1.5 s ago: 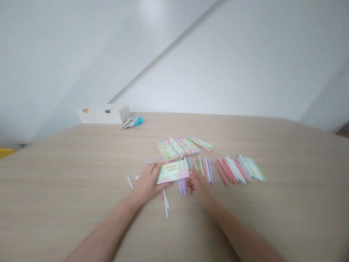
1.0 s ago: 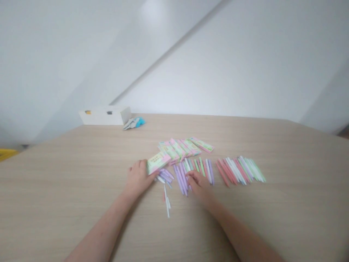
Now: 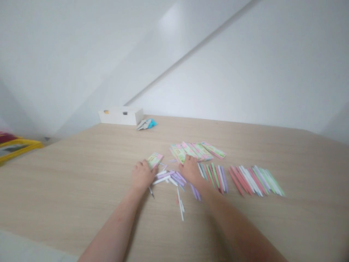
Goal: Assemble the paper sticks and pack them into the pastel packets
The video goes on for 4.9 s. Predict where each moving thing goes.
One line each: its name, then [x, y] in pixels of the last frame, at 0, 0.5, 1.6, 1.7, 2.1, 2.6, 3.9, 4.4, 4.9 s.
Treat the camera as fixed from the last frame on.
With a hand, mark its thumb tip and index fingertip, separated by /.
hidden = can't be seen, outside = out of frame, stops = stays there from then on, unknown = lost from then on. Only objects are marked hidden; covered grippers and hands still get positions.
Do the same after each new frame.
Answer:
pastel pink and green packet: [152, 162] [157, 164] [159, 164] [160, 164] [160, 167] stops
pastel pink and green packet: [179, 154] [182, 157] [195, 172] [197, 173] [193, 175] [179, 174] [177, 164] [182, 165] [182, 171]
pair of purple sticks: hidden hidden hidden hidden hidden hidden [197, 181] [198, 181] [207, 169]
left hand: [155, 166]/[146, 164] [161, 168]/[151, 166] [161, 168]/[153, 165] [161, 166]/[153, 162] [185, 183]/[181, 163] [186, 184]/[182, 169] [180, 176]/[173, 159] [181, 179]/[174, 161] [180, 182]/[177, 163]
right hand: [182, 163]/[185, 158] [188, 171]/[189, 164] [202, 196]/[191, 178] [202, 197]/[191, 179] [194, 199]/[189, 180] [195, 190]/[193, 179] [204, 190]/[200, 189] [202, 190]/[203, 191] [205, 184]/[206, 187]

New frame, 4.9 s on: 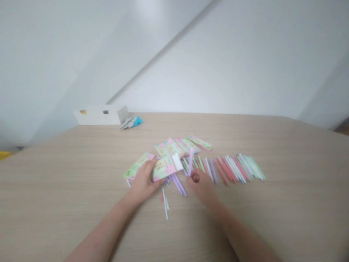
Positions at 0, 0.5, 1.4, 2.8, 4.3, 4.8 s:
pair of purple sticks: [191, 162] [210, 170] [196, 173] [188, 174] [183, 175] hidden
left hand: [163, 179]/[159, 160] [160, 181]/[163, 163] [163, 183]/[166, 165] [163, 182]/[165, 164] stops
right hand: [190, 178]/[191, 180] [195, 168]/[192, 171] [190, 171]/[191, 174] [197, 168]/[190, 170] [188, 174]/[188, 173] [188, 178]/[181, 175]

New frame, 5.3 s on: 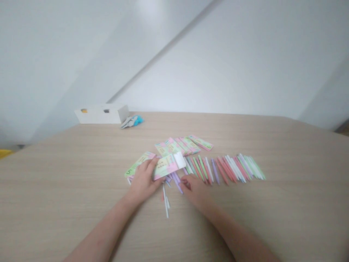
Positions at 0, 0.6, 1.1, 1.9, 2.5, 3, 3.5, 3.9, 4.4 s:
pair of purple sticks: [179, 180] [180, 178] [180, 178] [186, 172] [205, 170] [200, 170] [195, 168] [190, 169] [185, 170]
left hand: [164, 177]/[160, 158] [162, 177]/[159, 158] [162, 177]/[159, 158] [161, 177]/[159, 158] [162, 179]/[161, 159] [162, 182]/[164, 163] stops
right hand: [183, 183]/[181, 181] [184, 185]/[185, 185] [185, 185]/[187, 188] [186, 184]/[188, 187] [198, 167]/[194, 173] [190, 170]/[189, 170] [196, 167]/[192, 172] [197, 167]/[193, 168] [195, 167]/[191, 168]

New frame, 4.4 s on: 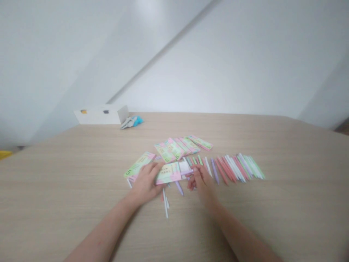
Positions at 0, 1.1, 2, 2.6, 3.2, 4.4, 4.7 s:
pastel pink and green packet: [168, 172] [168, 173] [166, 167] [166, 167] [164, 163] stops
purple stick: hidden hidden [186, 177] [188, 176] [191, 173] [186, 209] [190, 190]
left hand: [163, 183]/[165, 165] [164, 183]/[166, 165] [163, 178]/[160, 160] [163, 178]/[159, 160] [161, 176]/[157, 158] stops
right hand: [195, 168]/[191, 169] [189, 174]/[186, 172] [189, 180]/[190, 180] [192, 179]/[192, 180] [191, 179]/[191, 179] [187, 217]/[190, 221] [188, 195]/[189, 200]

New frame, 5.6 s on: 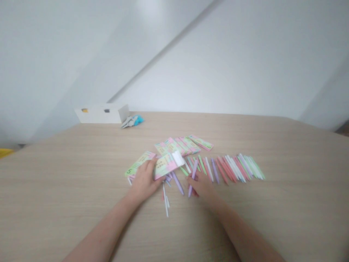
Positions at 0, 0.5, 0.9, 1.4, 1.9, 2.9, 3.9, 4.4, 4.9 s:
pastel pink and green packet: [166, 165] [167, 167] [168, 170] [169, 172] [170, 173] [170, 174] [172, 174] [177, 173] [193, 168]
purple stick: [193, 179] [204, 165] [200, 165] [197, 166] [192, 168] [185, 169] hidden hidden hidden
left hand: [163, 177]/[159, 159] [163, 178]/[161, 160] [163, 181]/[164, 162] [164, 182]/[167, 165] [164, 183]/[167, 166] [164, 183]/[167, 165] [167, 183]/[170, 166] [172, 184]/[175, 166] [187, 177]/[188, 160]
right hand: [188, 177]/[189, 181] [205, 160]/[199, 164] [199, 164]/[199, 164] [196, 165]/[193, 166] [191, 168]/[198, 162] [191, 168]/[187, 165] [190, 169]/[189, 169] [194, 167]/[192, 168] [214, 159]/[209, 158]

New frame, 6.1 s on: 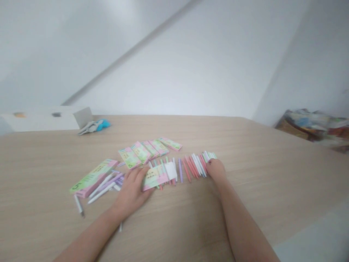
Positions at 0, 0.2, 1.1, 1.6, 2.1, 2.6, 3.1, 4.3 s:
purple stick: hidden hidden [202, 161] [203, 161] [200, 156] [187, 161] [184, 163] [174, 166]
right hand: [209, 164]/[209, 164] [209, 164]/[210, 164] [205, 166]/[208, 168] [204, 166]/[206, 170] [195, 157]/[194, 161] [179, 166]/[178, 169] [178, 166]/[176, 170] [183, 161]/[179, 163]

